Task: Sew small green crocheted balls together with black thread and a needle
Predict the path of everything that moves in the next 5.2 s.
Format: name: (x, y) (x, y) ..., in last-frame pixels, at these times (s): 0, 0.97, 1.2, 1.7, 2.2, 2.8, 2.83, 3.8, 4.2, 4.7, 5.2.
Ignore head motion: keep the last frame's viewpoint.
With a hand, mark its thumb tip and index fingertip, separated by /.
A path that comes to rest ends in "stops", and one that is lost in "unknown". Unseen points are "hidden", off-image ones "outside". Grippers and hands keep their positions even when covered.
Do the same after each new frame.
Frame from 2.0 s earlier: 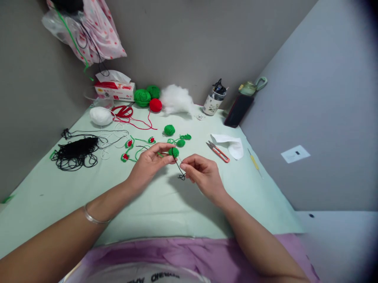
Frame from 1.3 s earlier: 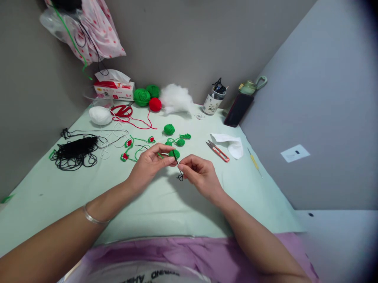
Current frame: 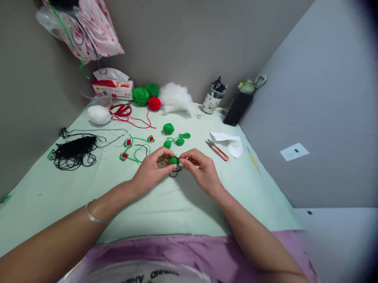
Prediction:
small green crocheted ball: (174, 161) (175, 165) (174, 163) (179, 172) (177, 171) (180, 177) (180, 180) (173, 155) stops
needle with black thread: (177, 169) (181, 169) (180, 167) (189, 158) (207, 152) (219, 151) (220, 151) (182, 163) (177, 165) stops
left hand: (177, 165)/(176, 158) (180, 170)/(175, 166) (178, 168)/(173, 165) (185, 177)/(182, 171) (180, 177)/(182, 172) (183, 181)/(187, 180) (184, 184)/(188, 183) (174, 154)/(179, 152) (174, 155)/(177, 151) (174, 156)/(175, 151) (173, 155)/(173, 151)
right hand: (181, 160)/(180, 162) (184, 156)/(184, 159) (183, 155)/(183, 157) (192, 147)/(193, 149) (230, 129)/(233, 136) (244, 128)/(247, 133) (244, 128)/(247, 133) (186, 162)/(187, 165) (179, 166)/(181, 170) (180, 164)/(182, 168) (181, 165)/(178, 166)

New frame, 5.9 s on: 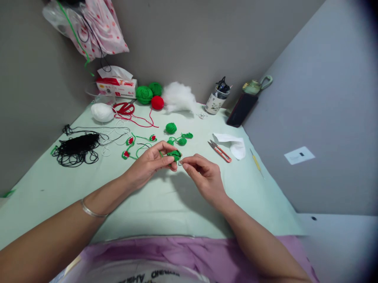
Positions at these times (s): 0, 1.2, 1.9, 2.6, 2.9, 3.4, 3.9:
small green crocheted ball: (175, 156) (178, 161) (180, 164) (180, 170) (180, 170) (180, 163) (179, 162)
needle with black thread: (180, 164) (181, 171) (181, 170) (211, 151) (226, 146) (191, 163) (189, 165)
left hand: (177, 157)/(176, 152) (181, 164)/(184, 159) (183, 163)/(185, 164) (182, 166)/(188, 166) (182, 166)/(188, 168) (180, 163)/(182, 159) (180, 163)/(182, 159)
right hand: (184, 165)/(180, 166) (183, 163)/(183, 166) (183, 165)/(183, 166) (235, 133)/(233, 136) (259, 131)/(259, 132) (198, 162)/(192, 163) (197, 164)/(191, 167)

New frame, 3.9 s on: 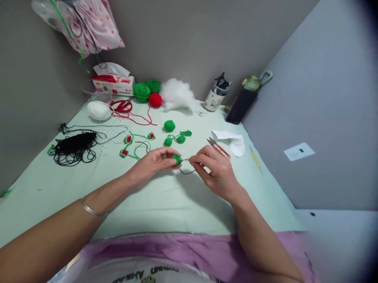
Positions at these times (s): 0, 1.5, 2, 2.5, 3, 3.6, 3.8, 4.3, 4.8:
small green crocheted ball: (177, 160) (177, 161) (173, 165) (167, 155) (170, 152) (175, 155) (177, 158) (177, 162) (175, 159)
needle with black thread: (187, 162) (182, 169) (175, 174) (207, 158) (223, 160) (190, 160) (184, 163) stops
left hand: (178, 160)/(180, 156) (181, 166)/(177, 159) (178, 169)/(176, 166) (171, 158)/(167, 154) (174, 158)/(167, 150) (177, 162)/(182, 148) (178, 165)/(181, 147) (178, 169)/(180, 147) (175, 165)/(181, 154)
right hand: (195, 161)/(189, 165) (184, 160)/(184, 161) (182, 164)/(176, 167) (249, 148)/(244, 154) (273, 137)/(266, 147) (198, 148)/(199, 151) (186, 155)/(186, 158) (190, 153)/(189, 156) (189, 156)/(190, 159)

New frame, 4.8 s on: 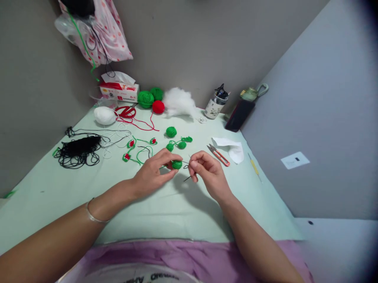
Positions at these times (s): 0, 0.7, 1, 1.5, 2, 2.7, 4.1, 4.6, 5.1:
small green crocheted ball: (177, 164) (173, 153) (174, 155) (174, 157) (177, 159) (176, 161) (177, 165) stops
needle with black thread: (188, 167) (183, 168) (182, 172) (182, 173) (182, 170) (180, 169) (182, 167) (183, 165) (183, 170)
left hand: (176, 170)/(183, 159) (174, 157)/(174, 149) (177, 160)/(173, 152) (177, 162)/(172, 153) (179, 162)/(175, 158) (179, 166)/(174, 160) (179, 170)/(180, 163) stops
right hand: (191, 161)/(191, 164) (182, 178)/(177, 178) (180, 172)/(179, 175) (179, 170)/(180, 173) (183, 171)/(178, 173) (181, 165)/(183, 165) (183, 166)/(184, 169) (183, 165)/(184, 164) (187, 167)/(179, 168)

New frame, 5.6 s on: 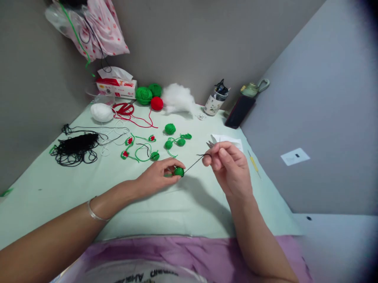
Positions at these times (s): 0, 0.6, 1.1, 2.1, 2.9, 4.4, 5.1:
small green crocheted ball: (179, 171) (184, 178) (177, 158) (175, 157) (178, 161) (177, 166) (177, 167)
needle with black thread: (198, 160) (211, 156) (207, 170) (183, 162) (182, 163) (182, 172) (181, 170)
left hand: (181, 177)/(185, 171) (187, 184)/(191, 177) (175, 155)/(180, 153) (176, 159)/(178, 152) (178, 163)/(179, 157) (182, 169)/(179, 165) (181, 166)/(178, 167)
right hand: (220, 149)/(213, 152) (235, 135)/(233, 138) (233, 155)/(226, 158) (189, 166)/(186, 170) (184, 165)/(183, 169) (184, 161)/(184, 164) (182, 159)/(183, 163)

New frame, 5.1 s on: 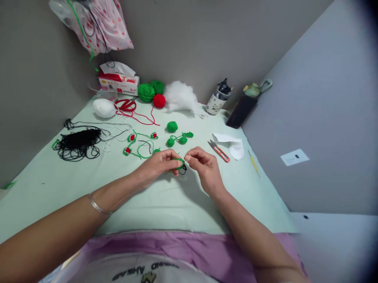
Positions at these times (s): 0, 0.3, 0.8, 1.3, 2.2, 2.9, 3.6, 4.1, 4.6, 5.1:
small green crocheted ball: (180, 164) (187, 176) (185, 173) (180, 159) (180, 158) (181, 159) (181, 160) (180, 158) (177, 162) (180, 163)
needle with black thread: (184, 167) (192, 158) (219, 151) (191, 161) (186, 160) (188, 163) (185, 164) (187, 159) (182, 163) (191, 161)
left hand: (184, 164)/(181, 164) (193, 180)/(190, 178) (187, 175)/(189, 174) (182, 160)/(185, 154) (181, 162)/(184, 154) (181, 163)/(184, 155) (183, 164)/(184, 155) (183, 161)/(183, 154) (180, 166)/(183, 162) (184, 168)/(184, 160)
right hand: (185, 157)/(186, 160) (200, 144)/(200, 149) (245, 131)/(245, 137) (198, 159)/(193, 159) (192, 162)/(186, 164) (189, 162)/(185, 162) (187, 161)/(185, 156) (194, 157)/(188, 156) (187, 162)/(182, 166) (196, 150)/(196, 155)

